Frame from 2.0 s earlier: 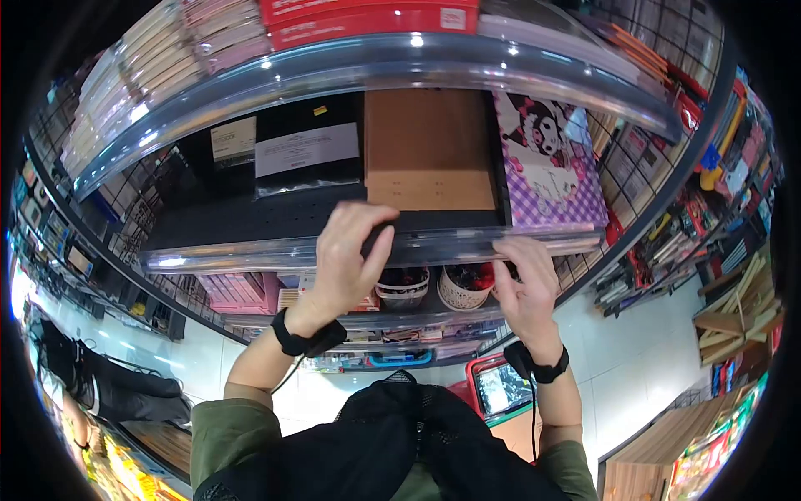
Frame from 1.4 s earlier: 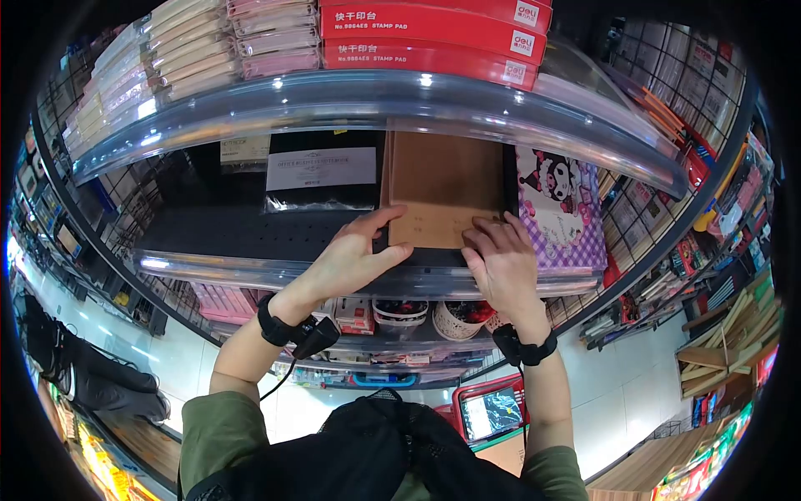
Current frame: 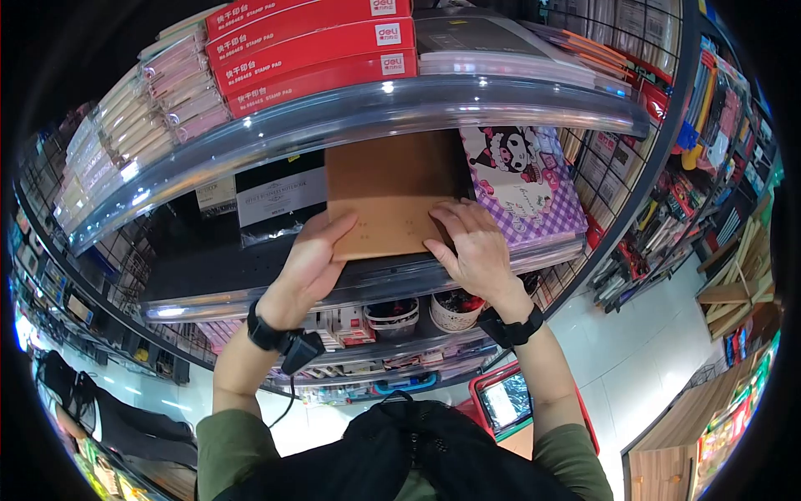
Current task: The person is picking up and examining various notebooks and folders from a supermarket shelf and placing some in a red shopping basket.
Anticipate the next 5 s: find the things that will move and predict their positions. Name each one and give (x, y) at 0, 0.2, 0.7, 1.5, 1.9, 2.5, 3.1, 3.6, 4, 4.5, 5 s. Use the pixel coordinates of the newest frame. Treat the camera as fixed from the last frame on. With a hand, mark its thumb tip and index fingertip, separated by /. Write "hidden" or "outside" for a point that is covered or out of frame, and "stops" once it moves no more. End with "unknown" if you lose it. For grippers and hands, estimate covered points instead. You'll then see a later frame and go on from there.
brown composition notebook (作文簿): (390, 185) (355, 204) (476, 263) (568, 430) (548, 443) hidden hidden hidden hidden hidden hidden
brown Chinese notebook (语文): hidden hidden (362, 227) (501, 361) (536, 393) (546, 433) (530, 442) stops
brown English notebooks (英语): hidden hidden hidden hidden hidden (410, 178) (410, 178) (410, 178) (397, 189) (403, 188) (378, 197)
left hand: (353, 213)/(364, 205) (323, 261)/(329, 239) (401, 343)/(401, 317) unknown
right hand: (430, 242)/(441, 212) (433, 241)/(446, 203) (510, 316)/(504, 286) (560, 444)/(560, 437) (546, 462)/(551, 464) (551, 453)/(552, 449) (558, 441)/(560, 439) (499, 299)/(503, 282) (420, 272)/(423, 236) (420, 275)/(425, 236) (424, 271)/(434, 218)

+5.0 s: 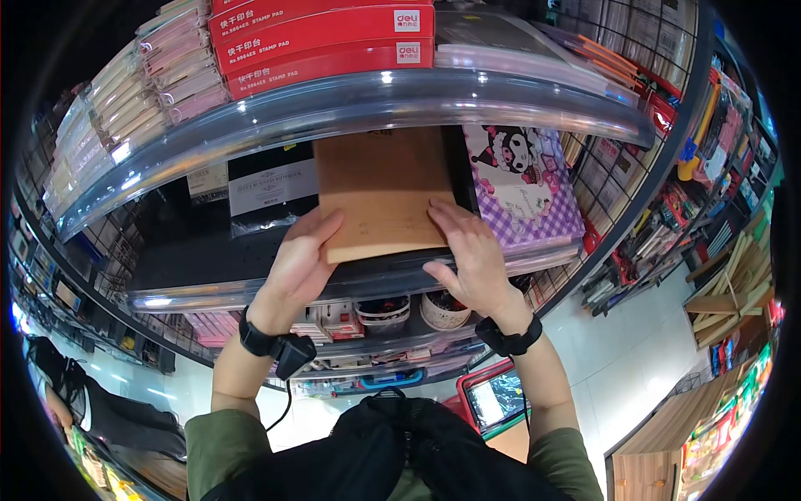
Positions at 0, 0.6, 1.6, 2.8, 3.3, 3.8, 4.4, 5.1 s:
brown English notebooks (英语): (382, 188) (461, 260) (556, 436) (511, 447) stops
brown diary notebook (日记本): hidden hidden (400, 178) (400, 178) (386, 190) (393, 189) (386, 190) (343, 227)
left hand: (341, 216)/(357, 203) (373, 333)/(376, 302) (508, 415)/(514, 411) (389, 283)/(395, 266) (344, 231)/(348, 215) (346, 199)/(340, 182) (353, 193)/(359, 185) (259, 247)/(277, 235)
right hand: (425, 268)/(438, 213) (502, 297)/(490, 273) (545, 448)/(547, 441) (489, 288)/(492, 269) (409, 260)/(420, 233) (410, 260)/(422, 231) (413, 260)/(425, 230) (422, 272)/(422, 234)

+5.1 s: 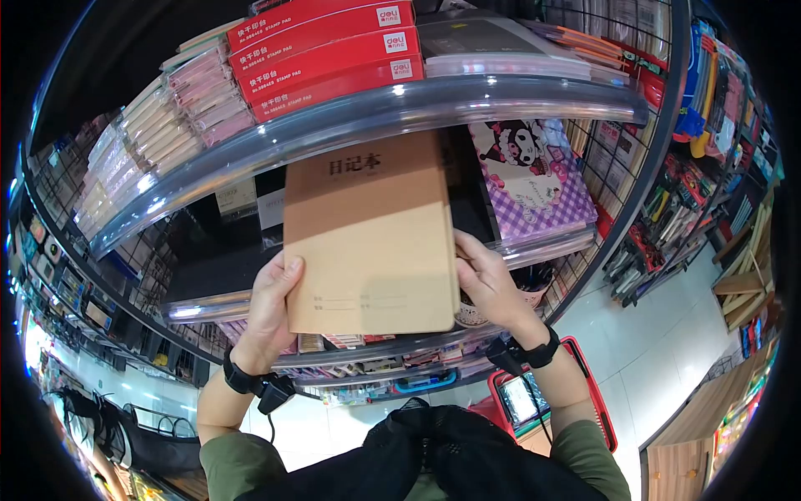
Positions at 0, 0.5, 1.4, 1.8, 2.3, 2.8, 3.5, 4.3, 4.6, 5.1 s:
brown diary notebook (日记本): (369, 232) (458, 248) (531, 270) (561, 320) (570, 392) (559, 442) (597, 428) stops
stack of brown Chinese notebooks: hidden hidden (398, 166) (401, 163) (396, 153) (400, 150) (384, 177) stops
purple gingham Kuromi sketchbook: (529, 173) (529, 173) (529, 173) (529, 173) (529, 173) (529, 173) (529, 173) (517, 170) (515, 168) (493, 206)
left hand: (293, 255)/(309, 244) (382, 266)/(402, 253) (352, 182)/(354, 147) (373, 185)/(367, 151) (431, 201)/(448, 175) (436, 198)/(446, 183) (436, 282)/(450, 245) (492, 199)/(486, 192) (482, 184)/(480, 174) (477, 216)/(481, 209)
right hand: (444, 267)/(442, 233) (544, 267)/(520, 252) (579, 294)/(567, 283) (598, 342)/(587, 330) (587, 405)/(582, 399) (566, 461)/(563, 462) (589, 367)/(591, 361) (546, 219)/(573, 188) (534, 219)/(562, 187) (570, 234)/(580, 209)

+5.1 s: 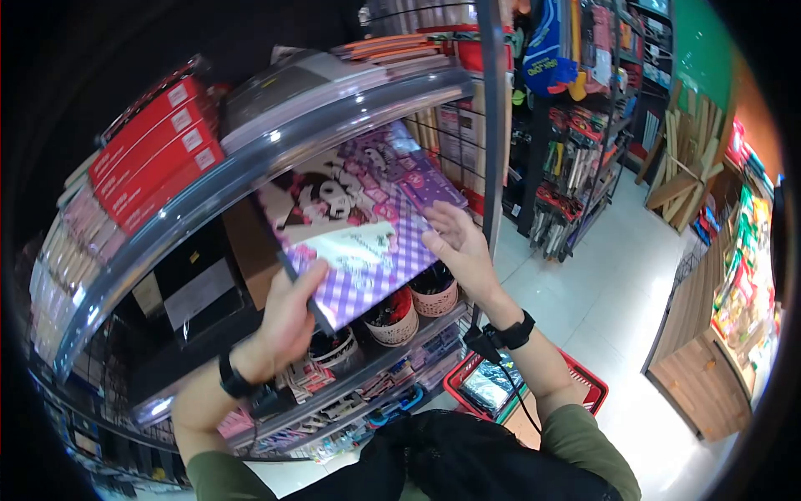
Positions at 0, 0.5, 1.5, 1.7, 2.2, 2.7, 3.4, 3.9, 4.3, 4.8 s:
purple gingham Kuromi sketchbook: (348, 232) (421, 250) (529, 398) (527, 399) (506, 387) stops
purple polka-dot Kuromi sketchbook: (407, 165) (407, 165) (407, 165) (407, 165) (407, 165) (407, 165) (407, 165) (364, 196) (343, 203) (381, 209)
left hand: (322, 249)/(330, 240) (434, 333)/(430, 313) (468, 377)/(472, 373) (451, 372)/(455, 369) (418, 347)/(423, 336) (362, 299)/(369, 289) (360, 280)/(351, 256) (360, 286)/(339, 243) (355, 291)/(323, 238) (369, 297)/(357, 256)
right hand: (425, 232)/(437, 202) (503, 314)/(487, 304) (554, 416)/(555, 412) (559, 418)/(564, 416) (552, 382)/(554, 381) (497, 350)/(499, 348) (424, 216)/(444, 188) (389, 219)/(409, 191) (422, 226)/(421, 243) (419, 251)/(411, 247)

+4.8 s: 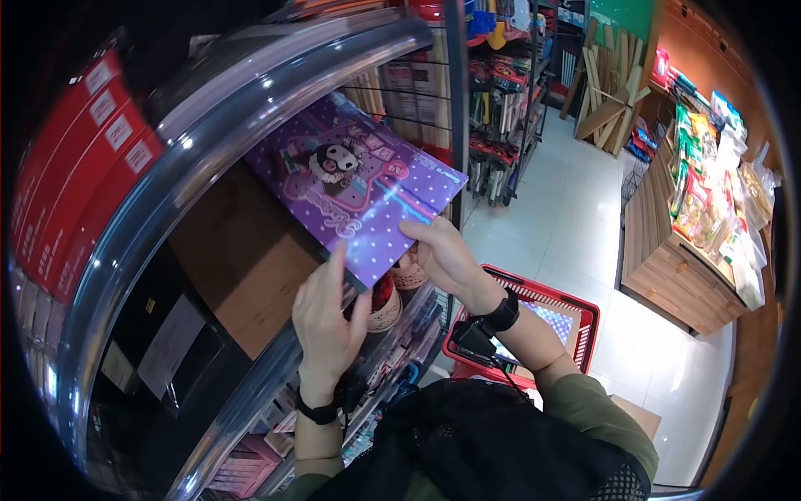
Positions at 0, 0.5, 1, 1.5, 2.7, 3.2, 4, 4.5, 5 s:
purple polka-dot Kuromi sketchbook: (354, 185) (460, 254) (524, 313) (522, 334) stops
purple gingham Kuromi sketchbook: (369, 155) (369, 155) (369, 155) (369, 155) (369, 155) (317, 181) (416, 231) (497, 266) (522, 302)
left hand: (369, 290)/(345, 246) (420, 311)/(398, 262) (456, 319)/(452, 291) (445, 333)/(441, 312) (324, 237)/(293, 214) (301, 232)/(310, 224) (464, 307)/(446, 284) (444, 303)/(446, 303) (473, 311)/(475, 318)
right hand: (406, 222)/(394, 220) (529, 292)/(515, 279) (559, 327)/(555, 320) (556, 345)/(556, 343) (393, 202)/(407, 163) (373, 234)/(373, 186) (486, 229)/(467, 223) (545, 280)/(533, 275) (557, 316)/(554, 319)

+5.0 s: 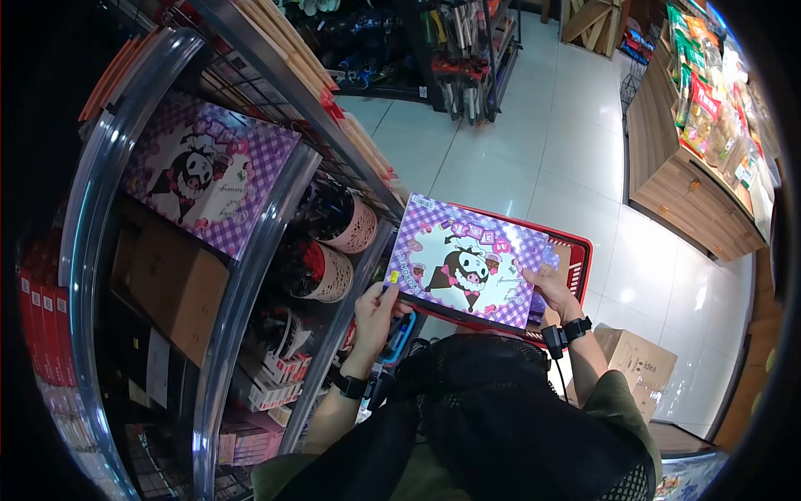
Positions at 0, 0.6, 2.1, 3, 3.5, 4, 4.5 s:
purple gingham Kuromi sketchbook: (467, 263) (487, 271) (421, 329) (421, 329) (421, 329) hidden hidden
purple gingham Kuromi sketchbook: (206, 173) (206, 173) (188, 199) (238, 272) (410, 259) (503, 278) (498, 275)
left hand: (395, 287)/(403, 292) (384, 298)/(398, 299) (197, 275)/(192, 252) (307, 308)/(303, 285) (354, 290)/(361, 290) (371, 281)/(384, 283) (382, 309)/(391, 307)
right hand: (523, 269)/(522, 271) (531, 278)/(529, 276) (255, 204)/(262, 149) (337, 239)/(327, 233) (491, 266)/(482, 265) (541, 288)/(540, 292) (549, 279)/(551, 275)

